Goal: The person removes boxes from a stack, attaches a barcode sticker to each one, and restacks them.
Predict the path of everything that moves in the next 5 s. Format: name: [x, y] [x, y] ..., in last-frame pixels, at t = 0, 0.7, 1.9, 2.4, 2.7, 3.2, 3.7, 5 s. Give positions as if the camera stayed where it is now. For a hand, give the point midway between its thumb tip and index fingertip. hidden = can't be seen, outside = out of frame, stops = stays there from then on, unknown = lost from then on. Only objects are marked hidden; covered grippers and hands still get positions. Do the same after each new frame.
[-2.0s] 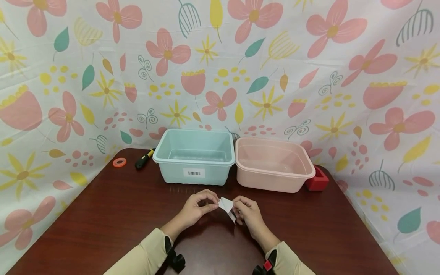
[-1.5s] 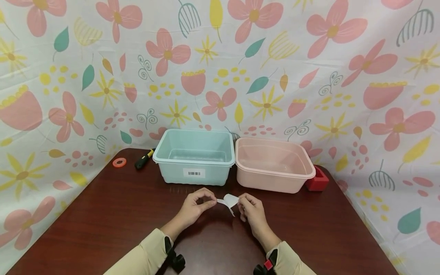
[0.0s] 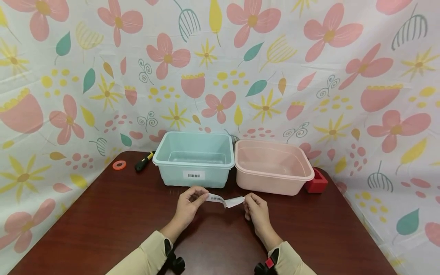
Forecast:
white barcode sticker: [216, 199] [213, 197] [236, 210] [232, 207] [229, 206] [235, 208] [257, 197] [268, 191]
left hand: [215, 194] [211, 191] [232, 203] [228, 201] [225, 199] [232, 200] [254, 192] [266, 188]

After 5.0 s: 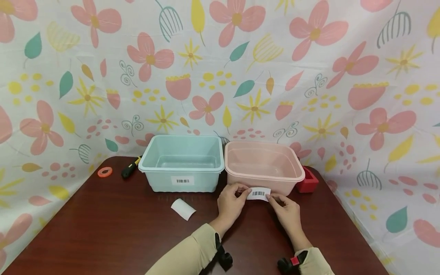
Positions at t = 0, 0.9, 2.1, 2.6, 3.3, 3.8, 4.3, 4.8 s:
right hand: [275, 196] [277, 192] [276, 190] [276, 190] [272, 194] [260, 192] stops

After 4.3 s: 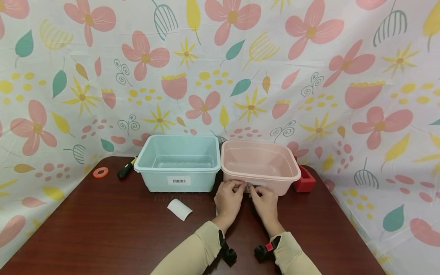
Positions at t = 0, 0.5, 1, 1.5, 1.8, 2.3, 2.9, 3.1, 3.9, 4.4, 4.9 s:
left hand: [252, 184] [251, 184] [251, 186] [241, 191] [231, 194] [177, 156] [141, 164] [142, 164] [147, 164] stops

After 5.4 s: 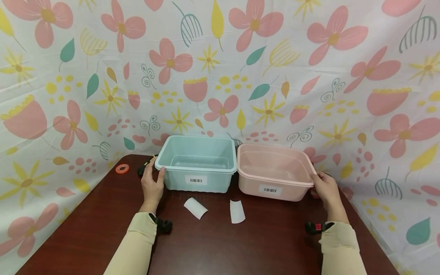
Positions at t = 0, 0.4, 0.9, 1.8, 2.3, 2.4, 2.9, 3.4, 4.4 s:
pink plastic box: [276, 172] [278, 166] [291, 143] [263, 134] [222, 129] [216, 131] [211, 142] [208, 150] [208, 153]
white barcode sticker: [270, 189] [272, 186] [277, 167] [251, 161] [214, 156] [210, 156] [207, 166] hidden hidden
left hand: [168, 163] [167, 163] [167, 162] [170, 161] [174, 162] [176, 162] stops
right hand: [318, 173] [322, 166] [340, 153] [312, 146] [270, 137] [264, 138] [255, 143] [250, 148] [251, 153]

